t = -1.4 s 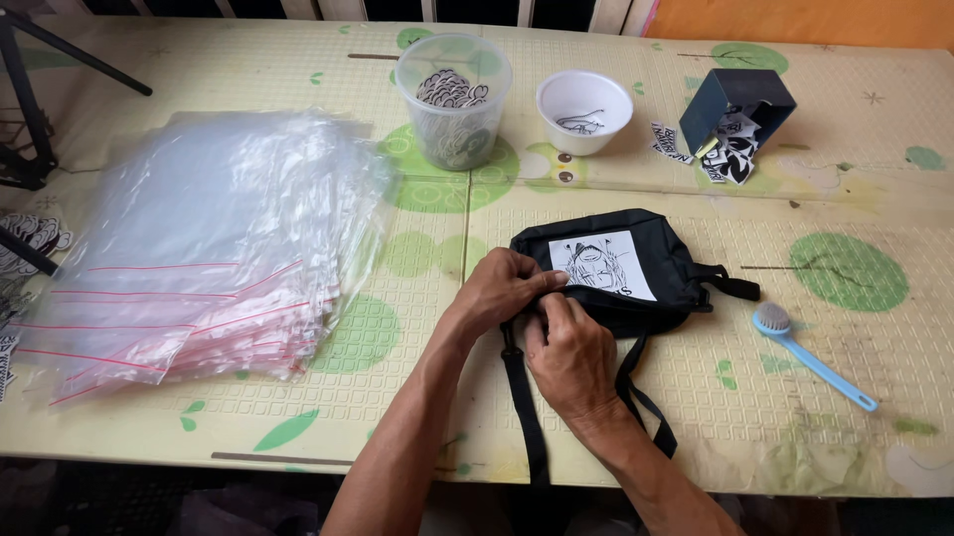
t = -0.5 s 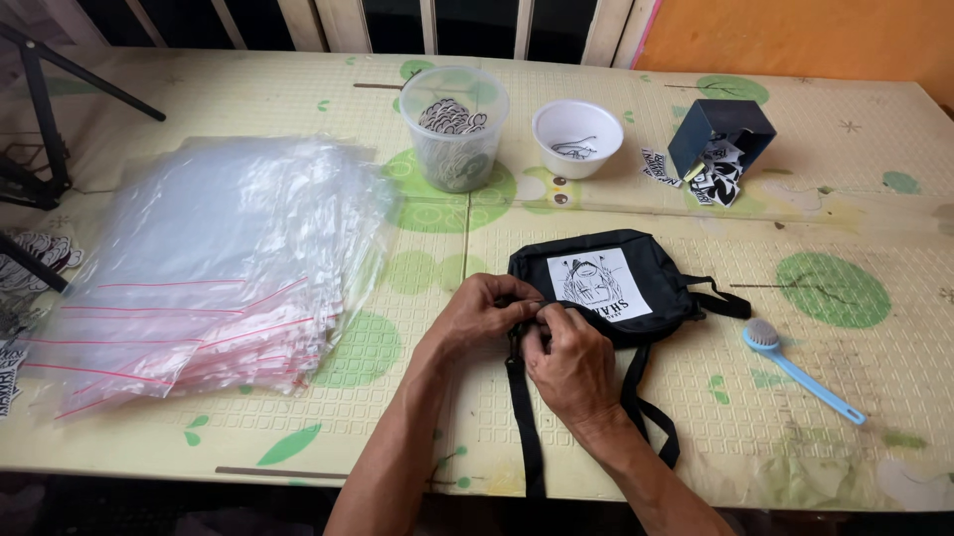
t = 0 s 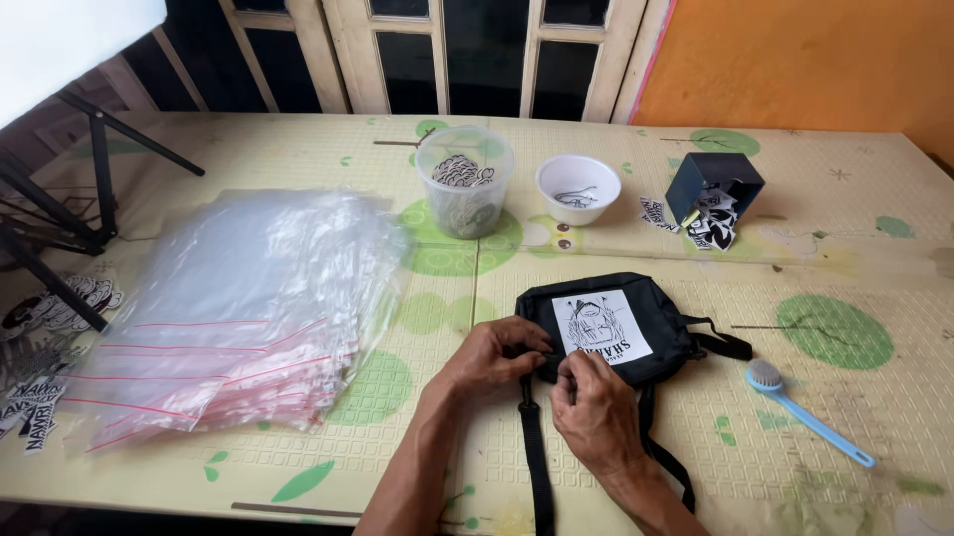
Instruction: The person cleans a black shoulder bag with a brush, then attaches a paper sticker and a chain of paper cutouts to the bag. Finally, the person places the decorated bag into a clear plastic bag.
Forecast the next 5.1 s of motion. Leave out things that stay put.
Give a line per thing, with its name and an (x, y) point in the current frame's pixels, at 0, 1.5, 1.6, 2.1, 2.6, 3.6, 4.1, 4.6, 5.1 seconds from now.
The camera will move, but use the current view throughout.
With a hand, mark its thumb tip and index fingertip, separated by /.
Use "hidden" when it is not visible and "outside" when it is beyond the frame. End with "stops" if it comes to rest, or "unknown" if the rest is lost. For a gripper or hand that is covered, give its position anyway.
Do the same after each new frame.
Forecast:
left hand: (541, 360)/(550, 351) (568, 379)/(561, 361) (568, 378)/(561, 362) (568, 378)/(563, 359) (585, 381)/(586, 365) (581, 377)/(578, 366) (605, 360)/(610, 359) (623, 372)/(618, 376) (617, 357)/(605, 361)
right hand: (565, 382)/(564, 376) (601, 389)/(602, 395) (601, 389)/(601, 394) (601, 388)/(601, 393) (597, 388)/(601, 388) (638, 377)/(627, 368) (639, 413)/(659, 402) (685, 340)/(699, 309) (662, 409)/(699, 397)

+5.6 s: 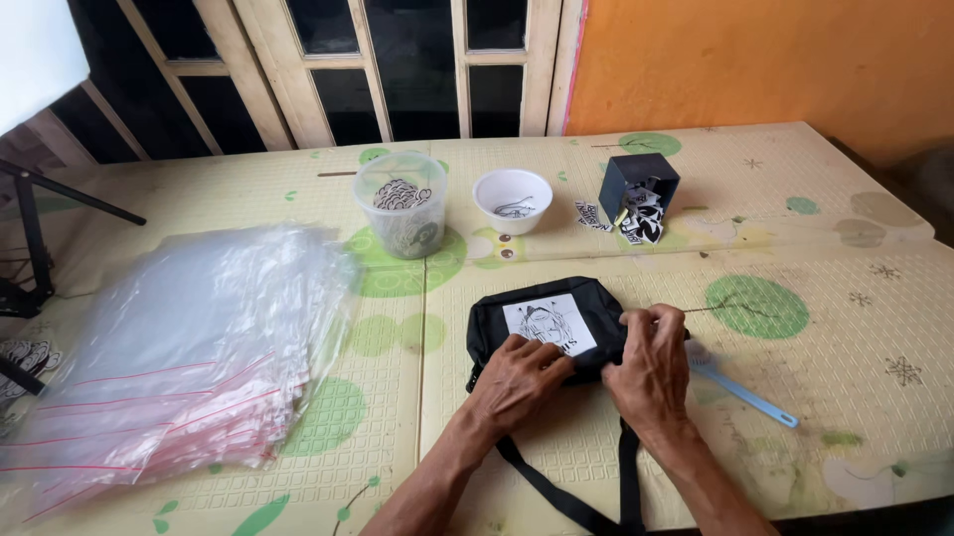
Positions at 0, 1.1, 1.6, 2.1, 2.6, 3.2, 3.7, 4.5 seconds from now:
black shoulder bag with white printed patch: (546, 329) (545, 330) (533, 325) (533, 324) stops
left hand: (556, 367)/(565, 367) (562, 367)/(565, 366) (551, 351)/(547, 353) (551, 353)/(546, 355) (554, 350)/(551, 359) (548, 346)/(545, 348) stops
right hand: (622, 364)/(628, 318) (619, 355)/(623, 313) (585, 359)/(594, 305) (582, 362)/(611, 319) (586, 357)/(590, 350) (588, 348)/(607, 310) (580, 365)/(596, 352) (590, 352)/(603, 305)

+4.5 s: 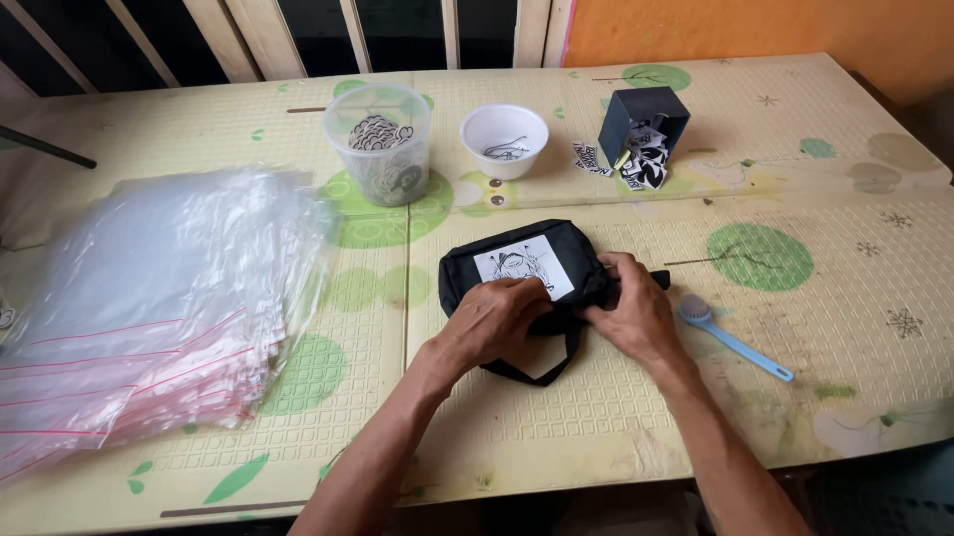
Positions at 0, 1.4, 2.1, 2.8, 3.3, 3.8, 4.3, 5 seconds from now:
left hand: (547, 305)/(540, 307) (506, 341)/(511, 332) (511, 327)/(510, 325) (506, 338)/(501, 333) (511, 344)/(514, 326) (505, 331)/(506, 332) (535, 343)/(534, 324) (524, 333)/(535, 324)
right hand: (586, 309)/(602, 258) (591, 320)/(617, 289) (514, 333)/(521, 328) (562, 337)/(569, 326) (522, 338)/(530, 340) (545, 338)/(552, 341) (587, 332)/(601, 321) (594, 313)/(600, 273)

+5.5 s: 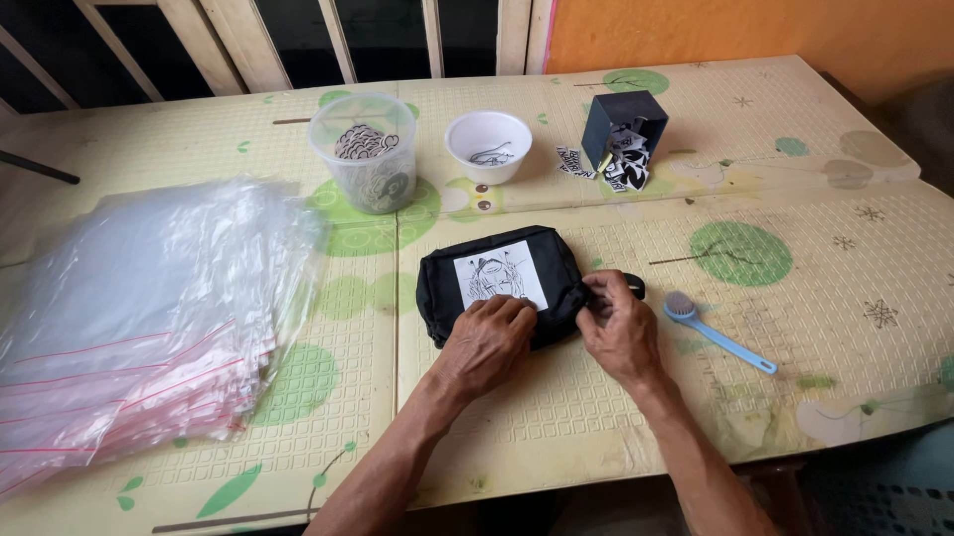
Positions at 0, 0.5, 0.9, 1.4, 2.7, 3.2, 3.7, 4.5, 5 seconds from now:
right hand: (578, 311)/(583, 283) (567, 294)/(564, 264) (575, 312)/(576, 276) (546, 338)/(555, 334) (566, 328)/(567, 325) (540, 338)/(550, 334) (547, 339)/(546, 339) (580, 325)/(581, 315) (560, 333)/(565, 324)

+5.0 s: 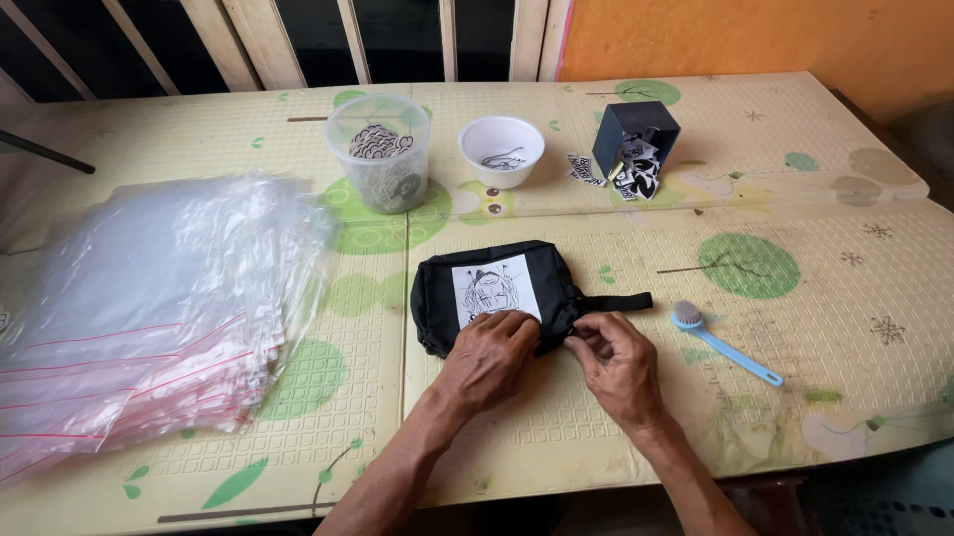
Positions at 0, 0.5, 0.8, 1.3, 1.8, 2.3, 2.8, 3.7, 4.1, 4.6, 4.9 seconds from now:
thin black tag string: hidden hidden hidden hidden hidden (494, 109) (518, 99) (533, 100) (546, 157) (537, 260) (535, 272)
left hand: (527, 349)/(530, 345) (542, 342)/(560, 320) (541, 341)/(559, 320) (541, 336)/(549, 315) (542, 330)/(556, 313) (544, 336)/(552, 312) (535, 330)/(550, 305) (512, 142)/(509, 124) (537, 170)/(533, 165) (528, 263)/(526, 227) (526, 269)/(529, 258)
right hand: (569, 337)/(574, 328) (576, 348)/(564, 337) (548, 213)/(545, 210) (501, 150)/(498, 153) (493, 161)/(494, 159) (504, 100)/(507, 103) (527, 82)/(529, 88) (535, 86)/(537, 91) (554, 155)/(554, 159) (542, 263)/(537, 269) (542, 267)/(543, 263)

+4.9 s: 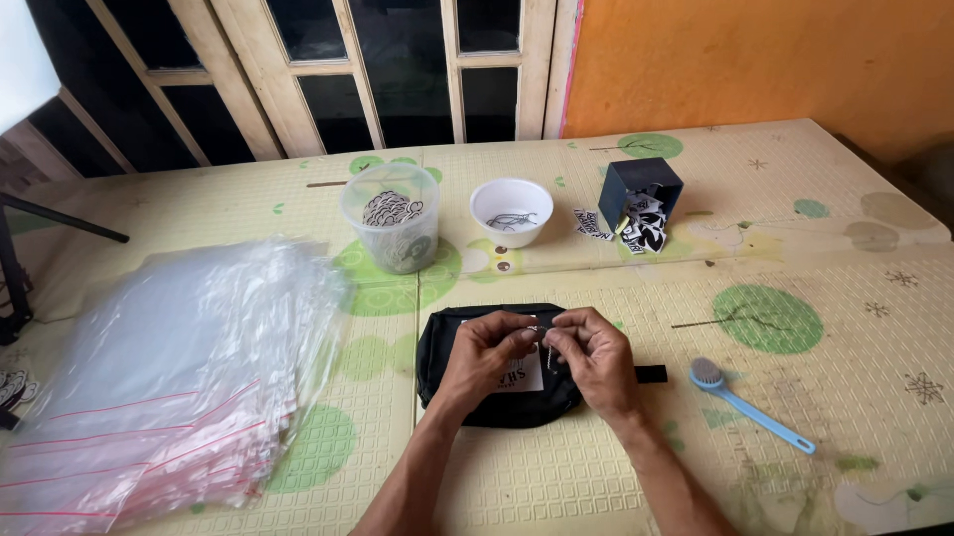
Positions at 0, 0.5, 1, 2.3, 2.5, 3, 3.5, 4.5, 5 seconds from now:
left hand: (533, 333)/(536, 321) (548, 359)/(550, 346) (540, 339)/(542, 328) (517, 336)/(525, 328) (512, 331)/(523, 323) (507, 334)/(521, 325) (517, 341)/(530, 334) (529, 340)/(523, 318) (528, 339)/(524, 327)
right hand: (549, 332)/(550, 328) (553, 322)/(564, 316) (552, 332)/(564, 319) (543, 340)/(544, 327) (545, 337)/(543, 328) (579, 316)/(560, 305) (527, 345)/(526, 334) (540, 339)/(534, 340) (531, 345)/(525, 335)

